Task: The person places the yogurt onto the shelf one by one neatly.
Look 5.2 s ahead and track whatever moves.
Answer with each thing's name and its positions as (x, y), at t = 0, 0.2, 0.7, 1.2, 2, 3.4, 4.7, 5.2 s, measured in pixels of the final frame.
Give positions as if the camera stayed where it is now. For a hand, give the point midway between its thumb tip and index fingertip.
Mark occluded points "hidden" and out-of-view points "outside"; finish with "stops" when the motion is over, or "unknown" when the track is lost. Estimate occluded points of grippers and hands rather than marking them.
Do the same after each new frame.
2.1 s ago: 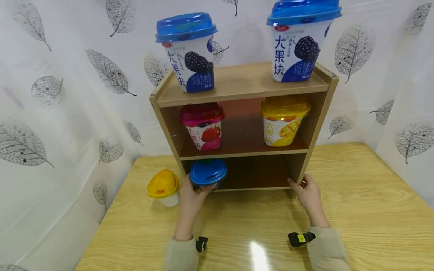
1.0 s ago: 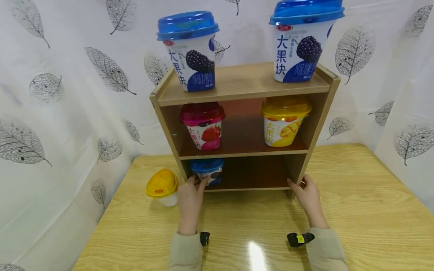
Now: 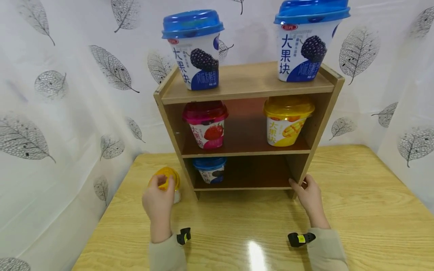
yellow-lidded mango yogurt cup: (168, 186) (168, 186) (166, 186) (166, 186) (169, 186) (170, 190) (174, 193) (173, 193)
left hand: (168, 178) (152, 181) (163, 183) (166, 185) (169, 190) (166, 188) (158, 184) (162, 187)

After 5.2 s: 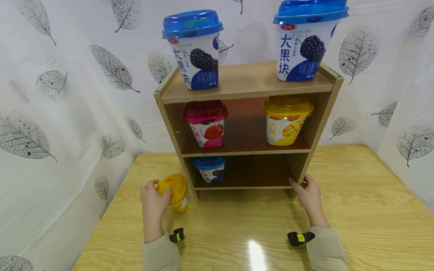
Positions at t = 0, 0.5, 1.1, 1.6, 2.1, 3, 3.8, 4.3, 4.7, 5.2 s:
left hand: (163, 186) (160, 187) (155, 184) (156, 187) (155, 189) (158, 186) (165, 200) (174, 199) (177, 198) (176, 196)

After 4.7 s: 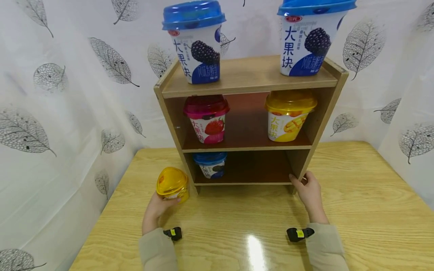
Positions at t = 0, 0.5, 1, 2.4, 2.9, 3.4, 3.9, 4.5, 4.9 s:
yellow-lidded mango yogurt cup: (173, 185) (172, 184) (161, 181) (211, 182) (221, 179) (225, 176) (228, 174) (235, 174) (251, 172)
left hand: (177, 193) (176, 192) (166, 189) (213, 192) (222, 186) (226, 184) (229, 180) (235, 180) (250, 178)

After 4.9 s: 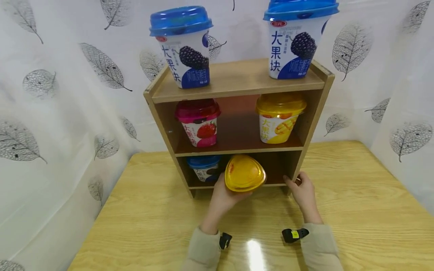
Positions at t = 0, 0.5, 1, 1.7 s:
yellow-lidded mango yogurt cup: (245, 174) (260, 169) (268, 167) (272, 167)
left hand: (243, 180) (258, 173) (263, 167) (267, 164)

